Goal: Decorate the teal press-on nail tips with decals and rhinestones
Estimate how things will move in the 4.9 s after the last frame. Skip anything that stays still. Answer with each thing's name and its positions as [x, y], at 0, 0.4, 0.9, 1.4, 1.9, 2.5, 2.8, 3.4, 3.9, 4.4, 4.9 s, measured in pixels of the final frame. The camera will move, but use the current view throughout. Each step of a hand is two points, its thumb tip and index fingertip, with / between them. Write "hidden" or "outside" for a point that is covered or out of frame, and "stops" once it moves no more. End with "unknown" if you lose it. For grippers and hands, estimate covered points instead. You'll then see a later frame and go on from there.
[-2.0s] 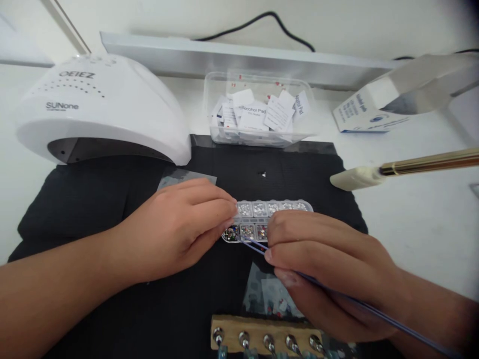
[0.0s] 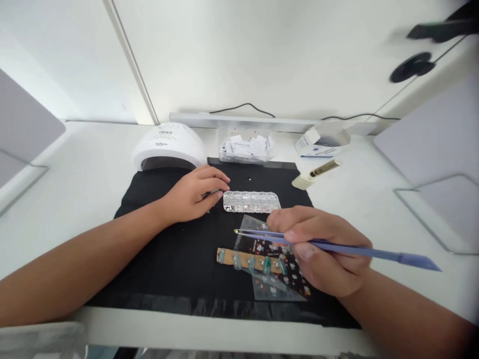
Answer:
purple tweezers: [337, 248] [305, 239] [297, 229] [298, 229] [295, 229] [309, 281] [300, 287] [304, 295] [305, 295] [303, 295] [305, 278]
tiny rhinestone: [236, 231] [242, 249] [239, 243] [240, 244] [238, 243] [232, 256] [230, 255] hidden hidden hidden hidden
left hand: [220, 192]/[227, 192] [208, 219]/[216, 215] [233, 249]/[238, 237] [236, 243]/[241, 243] [235, 242]/[240, 246] [208, 218]/[211, 220] [206, 217]/[201, 222] [205, 254]/[216, 263] [208, 256]/[222, 264] stops
right hand: [298, 243]/[287, 243] [296, 234]/[294, 237] [289, 227]/[285, 228] [287, 228]/[282, 230] [287, 228]/[281, 231] [272, 272]/[261, 275] [266, 274]/[256, 279] [265, 277]/[254, 282] [266, 279]/[255, 285] [266, 279]/[254, 286] [280, 274]/[270, 273]

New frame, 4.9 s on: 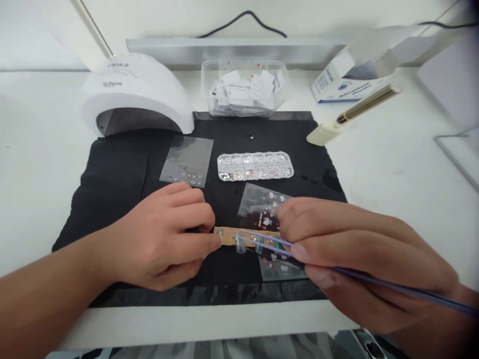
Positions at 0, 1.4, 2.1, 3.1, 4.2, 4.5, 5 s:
purple tweezers: [359, 275] [364, 265] [383, 320] [268, 274] [261, 260] [258, 257] [258, 256]
left hand: [202, 244]/[218, 248] [208, 237]/[219, 247] [212, 225]/[218, 225] [214, 231]/[219, 233] [194, 245]/[212, 252] [196, 244]/[214, 251] [198, 240]/[221, 245]
right hand: [305, 263]/[295, 269] [309, 247]/[303, 257] [307, 268]/[297, 282] [286, 288]/[277, 304] [281, 267]/[270, 276] [276, 264]/[269, 273] [276, 264]/[270, 273]

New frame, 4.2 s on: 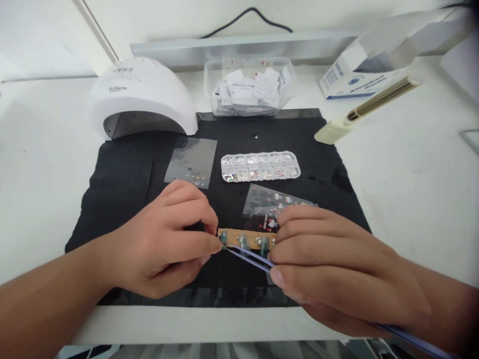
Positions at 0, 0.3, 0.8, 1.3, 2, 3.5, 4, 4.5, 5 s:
purple tweezers: [266, 264] [262, 261] [263, 259] [366, 287] [379, 272] [345, 247] [266, 190] [266, 195] [268, 195]
left hand: [198, 246]/[216, 255] [200, 245]/[218, 253] [201, 242]/[224, 247] [204, 242]/[223, 248] [204, 245]/[222, 250] [185, 189]/[188, 188] [185, 187]/[192, 186] stops
right hand: [287, 272]/[275, 281] [281, 269]/[274, 278] [282, 268]/[274, 277] [310, 269]/[302, 275] [314, 254]/[310, 261] [278, 226]/[261, 229] [240, 195]/[231, 197] [238, 197]/[232, 200] [239, 199]/[233, 203]

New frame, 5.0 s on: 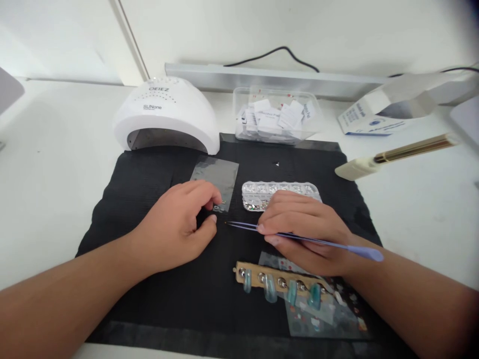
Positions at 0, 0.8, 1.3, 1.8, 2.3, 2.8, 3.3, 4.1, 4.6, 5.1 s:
purple tweezers: [305, 239] outside outside outside outside outside [441, 345] [459, 300] hidden [369, 234]
left hand: [209, 214]/[216, 209] [218, 280]/[236, 297] [216, 287]/[243, 303] [219, 286]/[246, 300] [223, 284]/[248, 296] [224, 283]/[247, 295] [223, 286]/[248, 294] [216, 214]/[219, 221] [222, 220]/[223, 225] [224, 226]/[242, 218]
right hand: [269, 235]/[263, 241] [345, 339]/[335, 343] [342, 335]/[325, 339] [338, 329]/[324, 334] [337, 328]/[323, 333] [341, 335]/[330, 335] [366, 324]/[354, 325] [366, 277]/[375, 288] unknown

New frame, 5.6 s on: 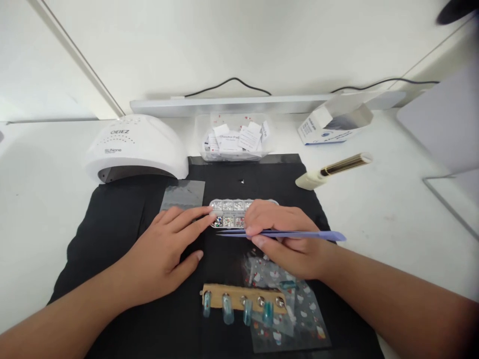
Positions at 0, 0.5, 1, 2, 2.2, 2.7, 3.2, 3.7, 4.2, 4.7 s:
purple tweezers: [281, 234] [286, 224] [286, 231] [282, 235] [282, 237] [281, 237] [281, 236] [280, 231] [278, 222] [276, 228]
right hand: [254, 237]/[248, 239] [255, 224]/[245, 223] [251, 229]/[238, 227] [251, 235]/[241, 235] [247, 235]/[238, 235] [251, 234]/[242, 236] [249, 232]/[240, 233] [252, 229]/[240, 229] [251, 224]/[242, 223] [254, 232]/[242, 230]

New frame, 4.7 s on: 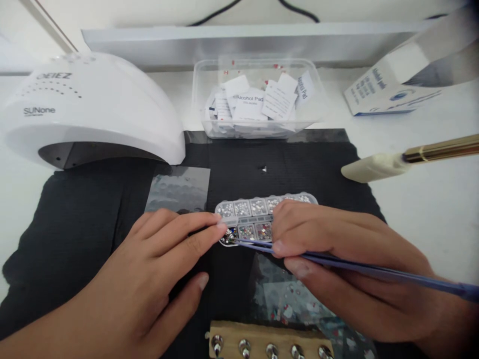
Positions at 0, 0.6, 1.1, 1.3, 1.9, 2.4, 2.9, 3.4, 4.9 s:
purple tweezers: [352, 266] [349, 268] [351, 257] [355, 264] [354, 273] [355, 278] [355, 279] [357, 283] [353, 282]
right hand: [293, 258]/[278, 262] [290, 256]/[275, 260] [291, 251]/[277, 253] [287, 255]/[273, 256] [282, 254]/[269, 258] [284, 260]/[271, 267] stops

